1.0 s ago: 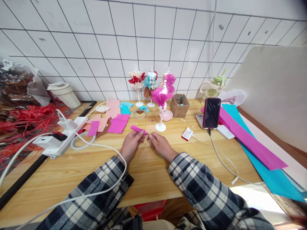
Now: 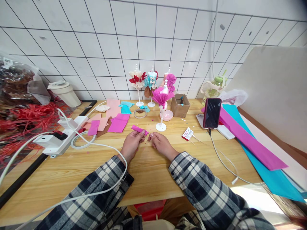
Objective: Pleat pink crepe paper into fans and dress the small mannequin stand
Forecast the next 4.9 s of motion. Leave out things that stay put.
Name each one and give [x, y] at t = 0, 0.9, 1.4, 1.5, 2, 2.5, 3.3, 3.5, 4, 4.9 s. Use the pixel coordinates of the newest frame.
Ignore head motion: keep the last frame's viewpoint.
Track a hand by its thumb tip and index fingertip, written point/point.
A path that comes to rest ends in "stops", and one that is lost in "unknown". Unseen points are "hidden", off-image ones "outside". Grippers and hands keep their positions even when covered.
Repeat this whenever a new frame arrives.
black thread snips: [149, 134] [149, 134] [149, 134] [149, 134] [149, 135] [148, 136] [153, 130] [153, 130] [158, 132] [157, 133]
left hand: [146, 132]/[145, 133] [146, 132]/[145, 133] [145, 131]/[145, 132] [145, 131]/[144, 132] [146, 132]/[145, 132] [146, 133]/[145, 132] [147, 132]/[144, 128] [147, 132]/[144, 130] [149, 135]/[148, 132] [138, 130]/[137, 131]
right hand: [151, 135]/[149, 141] [151, 135]/[149, 141] [150, 135]/[150, 142] [150, 134]/[150, 141] [150, 135]/[149, 142] [149, 135]/[149, 143] [154, 131]/[152, 135] [153, 132]/[152, 134] [153, 133]/[152, 135] [157, 137]/[155, 131]

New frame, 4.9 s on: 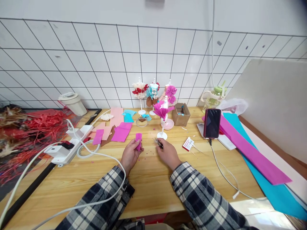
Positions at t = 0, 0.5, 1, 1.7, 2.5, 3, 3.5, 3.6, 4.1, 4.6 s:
small magenta crepe paper sheet: [139, 141] [119, 135] stops
black thread snips: [159, 143] [158, 142] [165, 146] stops
left hand: [141, 141]/[140, 141] [126, 136]/[124, 137] [126, 136]/[125, 137] [127, 136]/[126, 137] [127, 137]/[126, 138] [126, 137]/[126, 138] [127, 136]/[127, 137] [128, 137]/[127, 138] [125, 136]/[125, 137] [125, 137]/[124, 138]
right hand: [158, 147]/[157, 140] [160, 147]/[157, 141] [137, 160]/[142, 147] [142, 163]/[143, 149] [140, 179]/[144, 158] [138, 165]/[134, 157] [137, 179]/[137, 158] [131, 182]/[131, 162] [127, 175]/[129, 162] [128, 169]/[129, 171]

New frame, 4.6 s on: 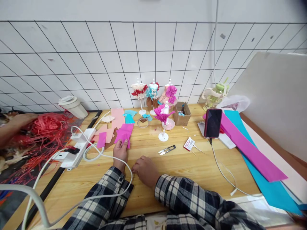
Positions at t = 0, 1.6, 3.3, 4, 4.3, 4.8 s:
small magenta crepe paper sheet: [123, 137] [123, 138] [131, 145] [151, 145] [145, 147] [149, 146]
left hand: [128, 140]/[126, 141] [128, 140]/[128, 140] [131, 144]/[133, 143] [144, 146]/[145, 146] [149, 150]/[150, 146] [148, 151]/[152, 151]
right hand: [133, 171]/[134, 172] [130, 207]/[122, 204] [138, 174]/[136, 176] [152, 147]/[152, 147] [150, 153]/[147, 148] [153, 150]/[152, 150]

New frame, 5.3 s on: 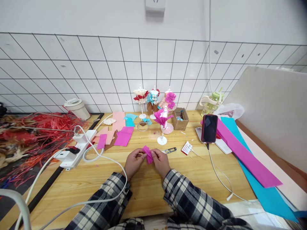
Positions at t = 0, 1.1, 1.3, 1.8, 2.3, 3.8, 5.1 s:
small magenta crepe paper sheet: [148, 154] [150, 162] [148, 164] [144, 161] [145, 159] [144, 152] [146, 150]
left hand: [146, 154]/[146, 153] [150, 155]/[152, 154] [149, 158]/[151, 158] [144, 154]/[146, 151] [138, 154]/[136, 146] [143, 160]/[144, 159] [145, 162]/[147, 162]
right hand: [152, 152]/[149, 155] [156, 149]/[153, 150] [154, 151]/[155, 152] [157, 149]/[151, 149] [153, 163]/[152, 148] [152, 164]/[150, 163] [150, 161]/[150, 163]

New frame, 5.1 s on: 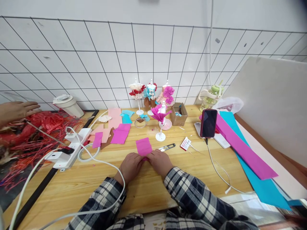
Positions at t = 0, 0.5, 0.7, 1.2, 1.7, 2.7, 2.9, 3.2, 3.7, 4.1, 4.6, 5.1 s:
small magenta crepe paper sheet: [144, 148] [145, 149] [146, 150] [146, 150] [146, 152] [145, 154] [145, 155] [145, 156] [146, 157] [145, 158] [145, 153] [146, 147]
left hand: [144, 160]/[145, 160] [144, 160]/[145, 160] [144, 160]/[144, 161] [144, 160]/[144, 161] [144, 159]/[144, 161] [144, 160]/[145, 160] [144, 159]/[144, 160] [144, 159]/[144, 160] [144, 159]/[144, 160] [145, 159]/[144, 161] [143, 158]/[144, 159] [149, 152]/[149, 148]
right hand: [148, 159]/[149, 160] [149, 159]/[149, 160] [148, 159]/[149, 161] [148, 159]/[149, 161] [148, 159]/[150, 161] [149, 159]/[150, 161] [149, 159]/[150, 160] [149, 159]/[150, 161] [148, 159]/[150, 160] [149, 159]/[149, 159] [146, 159]/[147, 159] [150, 150]/[148, 150]

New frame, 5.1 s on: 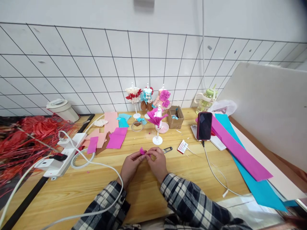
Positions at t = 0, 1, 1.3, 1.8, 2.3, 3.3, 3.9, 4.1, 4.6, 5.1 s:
small magenta crepe paper sheet: [142, 151] [142, 155] [145, 158] [149, 156] [152, 161] [150, 162] [141, 150] [142, 152] [145, 155] [143, 156]
left hand: [146, 157]/[146, 152] [141, 158]/[143, 157] [142, 159]/[145, 159] [146, 157]/[150, 157] [148, 161]/[152, 161] [148, 162]/[152, 162] [145, 144]/[146, 146] [145, 147]/[145, 147] [146, 150]/[147, 150] [145, 151]/[147, 151]
right hand: [147, 154]/[145, 155] [143, 161]/[144, 150] [144, 159]/[144, 157] [149, 157]/[148, 157] [183, 156]/[185, 154] [187, 157]/[184, 156] [145, 146]/[144, 146] [146, 148]/[144, 148] [147, 149]/[147, 151] [146, 150]/[150, 153]

